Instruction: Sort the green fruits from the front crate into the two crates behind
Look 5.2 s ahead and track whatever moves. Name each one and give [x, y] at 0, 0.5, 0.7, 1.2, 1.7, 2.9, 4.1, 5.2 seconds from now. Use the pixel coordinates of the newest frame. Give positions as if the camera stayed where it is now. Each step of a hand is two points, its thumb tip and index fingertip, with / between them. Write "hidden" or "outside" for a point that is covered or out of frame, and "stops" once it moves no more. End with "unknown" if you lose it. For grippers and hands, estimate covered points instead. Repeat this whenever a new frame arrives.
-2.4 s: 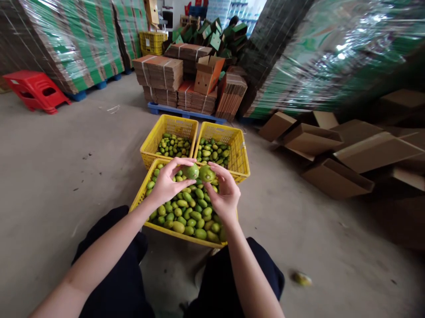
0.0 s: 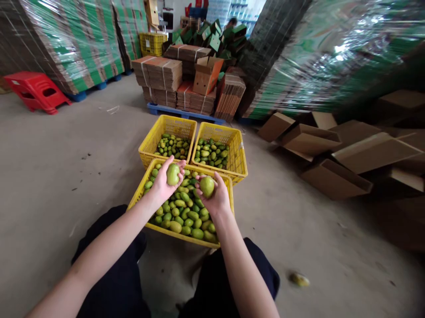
yellow-green mango: [173, 174] [172, 175] [172, 174] [170, 175] [181, 179] [194, 172] [186, 167] [189, 166]
green mango: [207, 186] [205, 189] [202, 190] [199, 190] hidden [209, 175] [210, 175] [213, 172]
left hand: [173, 157]/[180, 161] [171, 161]/[179, 164] [175, 156]/[176, 163] [165, 161]/[177, 164] [181, 167]/[190, 167] [202, 182]/[195, 165] [181, 155]/[187, 147] [184, 156]/[188, 155]
right hand: [210, 168]/[206, 176] [204, 169]/[202, 179] [201, 170]/[200, 179] [197, 169]/[196, 180] unknown

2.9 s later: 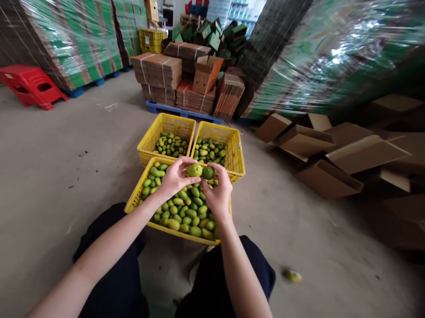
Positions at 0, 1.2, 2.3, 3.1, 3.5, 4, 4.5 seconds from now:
yellow-green mango: [194, 170] [185, 165] [189, 164] [191, 164] [188, 168] [184, 157] [177, 165]
green mango: [208, 173] [209, 173] [212, 171] [207, 164] [209, 170] [203, 164] [207, 180]
left hand: [201, 180]/[195, 163] [181, 153]/[186, 146] [184, 154]/[187, 153] [196, 163]/[195, 161] [194, 179]/[192, 161] [187, 165]/[183, 150] [176, 154]/[185, 158]
right hand: [202, 175]/[205, 166] [224, 163]/[215, 161] [218, 164]/[217, 161] [214, 160]/[208, 157] [199, 178]/[207, 162] [202, 170]/[206, 160] [210, 168]/[204, 170]

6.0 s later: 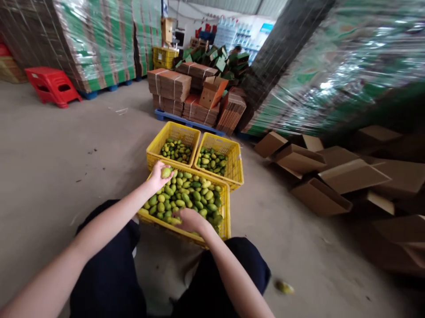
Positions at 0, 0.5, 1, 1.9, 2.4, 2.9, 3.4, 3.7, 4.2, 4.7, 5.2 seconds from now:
light green mango: hidden hidden hidden hidden hidden hidden hidden hidden [180, 185] [194, 178] [203, 184]
green mango: hidden hidden hidden hidden hidden hidden hidden hidden hidden [205, 194] [217, 187]
right hand: [175, 227]/[172, 222] [201, 213]/[197, 208] [205, 234]/[199, 226] [194, 221]/[196, 200] [204, 224]/[203, 216] [204, 226]/[203, 218] [200, 223]/[199, 216] [200, 225]/[199, 217] [201, 215]/[203, 209] [207, 190]/[202, 192] [209, 189]/[215, 181]

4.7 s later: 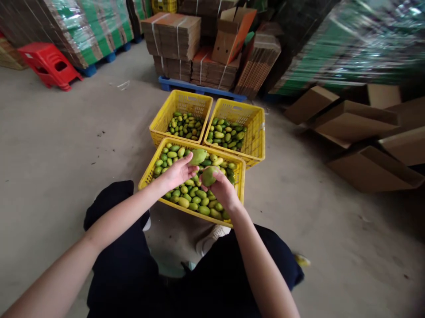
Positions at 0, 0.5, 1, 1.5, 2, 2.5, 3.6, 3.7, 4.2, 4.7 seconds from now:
light green mango: [197, 157] [207, 165] [202, 160] [202, 163] [198, 169] [189, 161] [186, 155] [182, 155] [189, 172] [185, 160]
green mango: [210, 176] [225, 168] [216, 168] [217, 168] [211, 170] [212, 171] [207, 172] [206, 173] [213, 178] [206, 167]
left hand: [196, 155]/[197, 159] [212, 175]/[211, 157] [206, 171]/[204, 155] [205, 172]/[204, 154] [198, 162]/[202, 162] [193, 146]/[197, 153] [186, 145]/[194, 144] [183, 141]/[190, 145] [196, 148]/[195, 170] [184, 153]/[194, 154]
right hand: [212, 171]/[206, 173] [214, 171]/[223, 161] [210, 175]/[222, 162] [210, 174]/[219, 160] [213, 167]/[210, 164] [218, 154]/[210, 163] [210, 155]/[206, 165] [205, 158]/[206, 165] [216, 158]/[210, 175] [212, 159]/[204, 160]

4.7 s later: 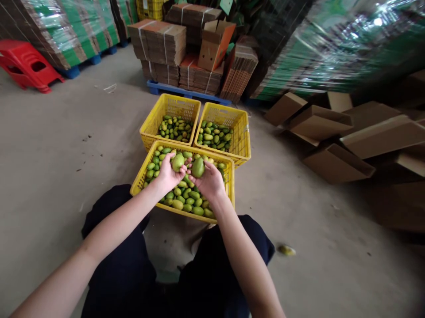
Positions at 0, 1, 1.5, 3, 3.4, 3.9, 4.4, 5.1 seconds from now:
light green mango: [177, 162] [191, 160] [191, 161] [195, 167] [192, 160] [196, 164] [191, 164] [185, 152]
green mango: [198, 168] [205, 162] [206, 162] [209, 168] [218, 165] [211, 171] [205, 169] [208, 160]
left hand: [176, 155]/[187, 156] [196, 168]/[195, 157] [197, 170]/[193, 154] [199, 170]/[194, 162] [200, 168]/[197, 153] [199, 173]/[200, 157] [192, 157]/[195, 162] [183, 142]/[190, 136]
right hand: [203, 159]/[196, 161] [204, 166]/[207, 155] [203, 165]/[207, 157] [212, 164]/[197, 154] [220, 159]/[210, 153] [202, 174]/[208, 163] [207, 154]/[201, 165] [213, 150]/[212, 147]

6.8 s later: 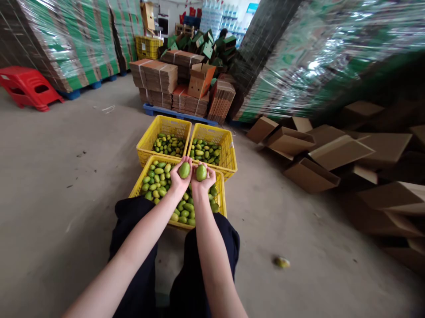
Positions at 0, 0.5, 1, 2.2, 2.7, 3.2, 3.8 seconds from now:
light green mango: [184, 170] [138, 165] [138, 171] hidden hidden hidden hidden
green mango: [201, 173] [173, 174] hidden hidden hidden hidden hidden
left hand: [181, 162]/[182, 156] [139, 158]/[140, 152] [136, 166]/[137, 162] [186, 164]/[182, 165] [161, 198]/[163, 191] unknown
right hand: [206, 166]/[202, 164] [164, 167]/[164, 167] [162, 221]/[161, 216] [182, 222]/[180, 221] [180, 217]/[177, 216] [179, 209]/[178, 196] [190, 218]/[184, 213]

